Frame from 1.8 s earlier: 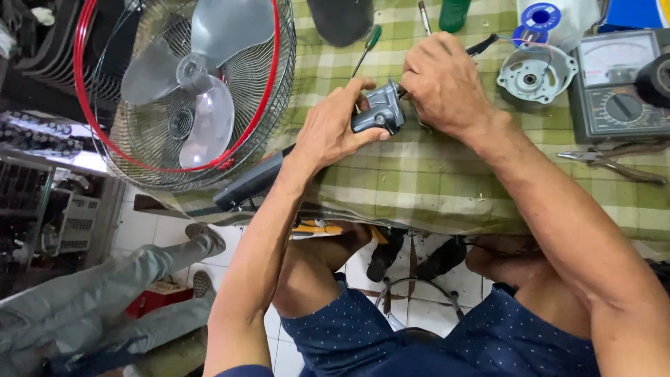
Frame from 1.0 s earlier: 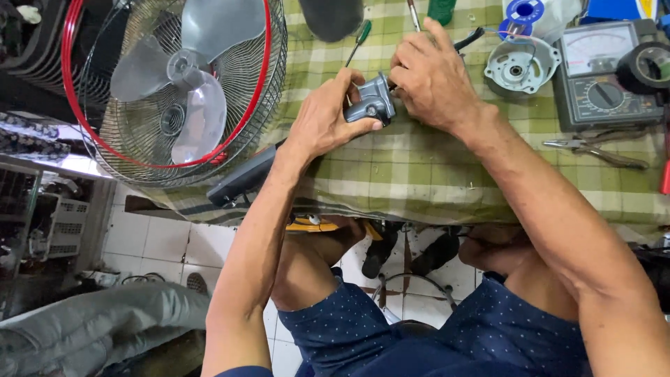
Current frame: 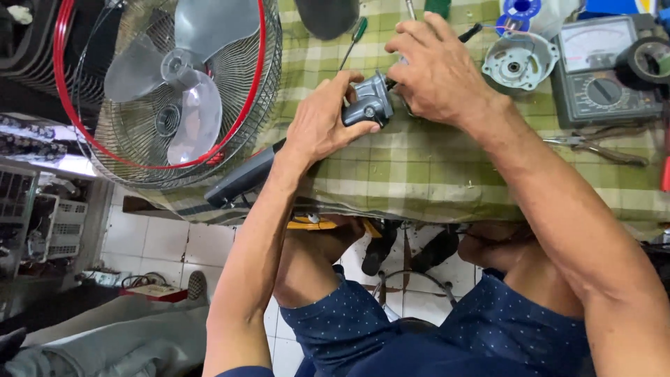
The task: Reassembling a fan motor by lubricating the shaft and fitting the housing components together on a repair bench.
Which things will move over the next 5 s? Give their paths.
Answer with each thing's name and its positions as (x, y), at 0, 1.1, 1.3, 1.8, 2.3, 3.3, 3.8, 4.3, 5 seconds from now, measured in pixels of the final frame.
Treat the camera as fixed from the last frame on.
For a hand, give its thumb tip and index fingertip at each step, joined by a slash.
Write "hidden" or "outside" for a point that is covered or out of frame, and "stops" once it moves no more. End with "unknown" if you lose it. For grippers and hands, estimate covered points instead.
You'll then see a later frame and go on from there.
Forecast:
round silver motor end cover: (518, 63) (518, 63) (518, 63) (518, 63) (518, 63) (518, 63) (524, 63) (522, 60) (482, 112)
left hand: (378, 126)/(361, 79) (381, 126)/(360, 85) (380, 124)/(361, 81) (424, 73)/(417, 39) (414, 72)/(404, 46) (411, 67)/(400, 43) (412, 66)/(401, 46) (404, 59)/(399, 43) (403, 56)/(389, 36)
right hand: (403, 87)/(399, 76) (398, 74)/(396, 76) (458, 32)/(487, 52) (448, 85)/(460, 58) (436, 102)/(457, 52) (437, 101)/(447, 122) (535, 50)/(563, 42) (528, 11)/(556, 12) (500, 137)/(504, 120)

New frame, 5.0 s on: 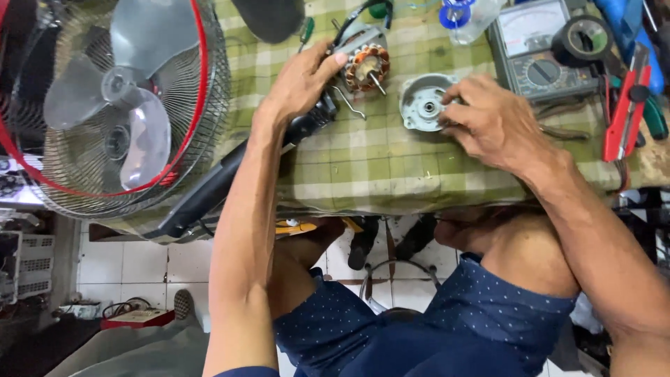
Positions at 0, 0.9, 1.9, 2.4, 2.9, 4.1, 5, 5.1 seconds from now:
round silver motor end cover: (429, 104) (448, 95) (448, 89) (482, 79) (439, 105) (433, 122) stops
green oil bottle with red nozzle: (378, 8) (378, 8) (378, 8) (378, 8) (378, 8) (378, 8) (440, 12) (445, 47)
left hand: (342, 57)/(330, 36) (343, 52)/(343, 40) (342, 56)/(341, 49) (342, 55)/(338, 48) (339, 54)/(336, 42) (349, 67)/(339, 49) (343, 66)/(335, 47) (344, 64)/(334, 44)
right hand: (448, 127)/(448, 110) (446, 138)/(428, 103) (429, 120)/(452, 59) (538, 46)/(479, 42) (416, 126)/(429, 83) (468, 27)/(467, 22) (432, 53)/(439, 6) (435, 71)/(438, 25)

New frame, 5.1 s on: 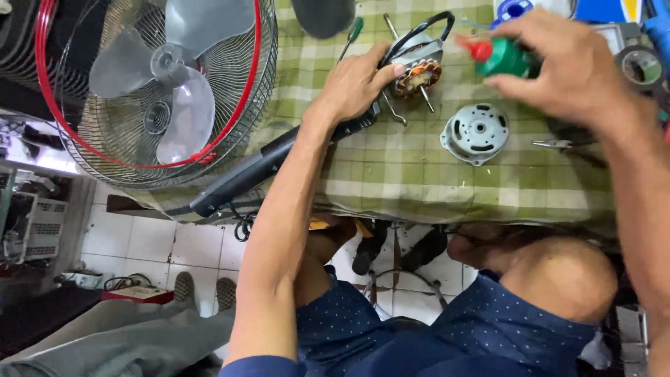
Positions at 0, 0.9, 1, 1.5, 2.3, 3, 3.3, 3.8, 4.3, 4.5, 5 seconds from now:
green oil bottle with red nozzle: (505, 59) (479, 80) (477, 80) (478, 72) (472, 69) (470, 66) (473, 65) (473, 68) (477, 72) (480, 73) (477, 68)
right hand: (488, 81)/(499, 37) (477, 90)/(468, 64) (473, 80)/(472, 62) (481, 73)/(467, 62) (495, 65)/(472, 59) (484, 54)/(462, 54) (476, 49)/(466, 53) (476, 60)/(466, 55) (479, 69)/(468, 59) (488, 66)/(467, 59) (489, 67)/(467, 56)

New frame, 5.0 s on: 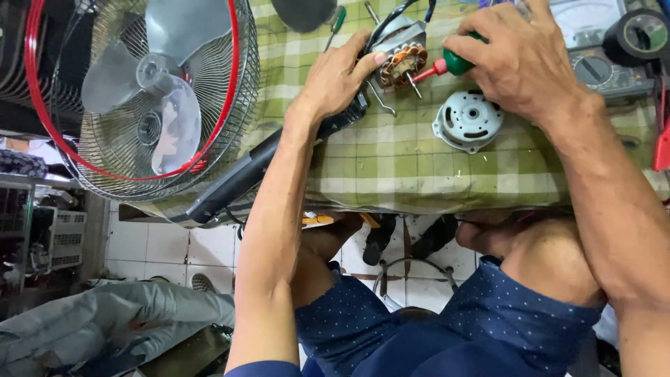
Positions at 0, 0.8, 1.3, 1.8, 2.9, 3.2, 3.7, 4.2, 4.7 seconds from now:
fan motor with copper windings and shaft: (399, 50) (401, 53) (406, 58) stops
round silver motor end cover: (468, 119) (468, 119) (468, 119) (468, 119) (492, 118) (426, 105) (413, 120) (412, 130) (409, 126)
green oil bottle with red nozzle: (465, 57) (470, 59) (500, 59) (520, 69) (559, 62) (547, 91) (487, 127) (473, 132) (472, 126)
left hand: (383, 57)/(372, 31) (384, 57)/(372, 32) (390, 63)/(377, 38) (395, 68)/(381, 41) (509, 142)/(491, 89) (401, 106)/(417, 75) (386, 124)/(400, 78) (393, 137)/(396, 88) (382, 138)/(399, 84)
right hand: (479, 54)/(453, 45) (474, 59)/(455, 47) (477, 78)/(485, 34) (498, 92)/(518, 42) (536, 79)/(564, 32) (519, 114)/(545, 62) (468, 139)/(479, 100) (459, 135)/(462, 108) (454, 122)/(455, 106)

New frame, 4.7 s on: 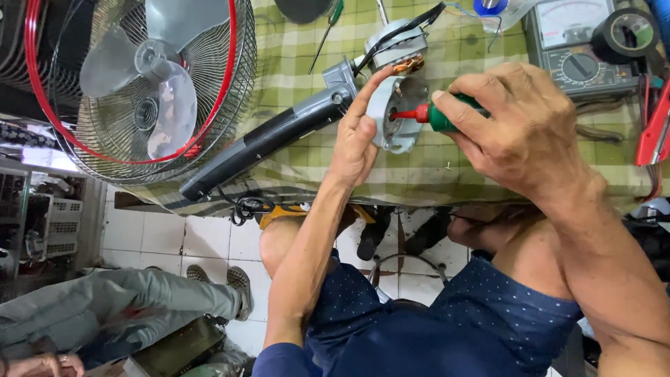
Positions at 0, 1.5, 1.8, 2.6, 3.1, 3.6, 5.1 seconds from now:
round silver motor end cover: (397, 113) (392, 125) (385, 123) (387, 117) (390, 115) (388, 120) (383, 120)
green oil bottle with red nozzle: (455, 113) (447, 119) (449, 118) (475, 107) (460, 112) (451, 117) hidden
left hand: (369, 123)/(388, 72) (362, 116)/(399, 101) (350, 108)/(394, 104) (387, 157)/(376, 74) (363, 125)/(371, 86) (376, 151)/(379, 78) (368, 142)/(370, 84)
right hand: (438, 109)/(439, 93) (433, 105)/(426, 109) (433, 103)/(430, 108) (458, 117)/(466, 85) (444, 115)/(447, 92) (428, 114)/(435, 98) outside

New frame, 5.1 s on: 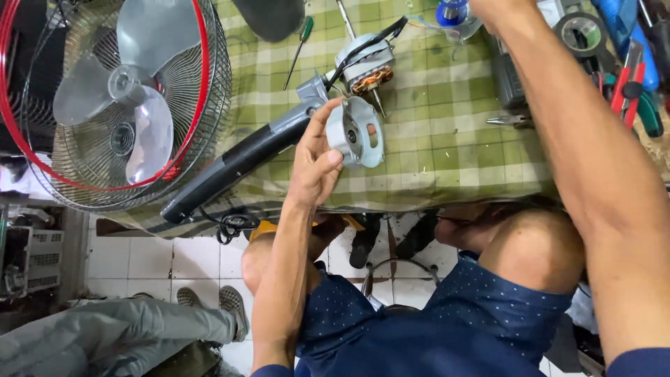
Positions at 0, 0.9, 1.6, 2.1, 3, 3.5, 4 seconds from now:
round silver motor end cover: (355, 133) (378, 127) (421, 137) (409, 139) (445, 129) (435, 123) (410, 102)
left hand: (340, 155)/(340, 99) (405, 152)/(347, 110) (411, 163)/(369, 138) (390, 162)/(374, 137) (361, 68)/(357, 42) (344, 48)/(357, 32) (342, 43)/(356, 40)
right hand: outside (410, 184)/(420, 152) (456, 137)/(427, 149) (418, 162)/(450, 125) (457, 144)/(458, 113) (471, 128)/(427, 112) (396, 120)/(438, 87)

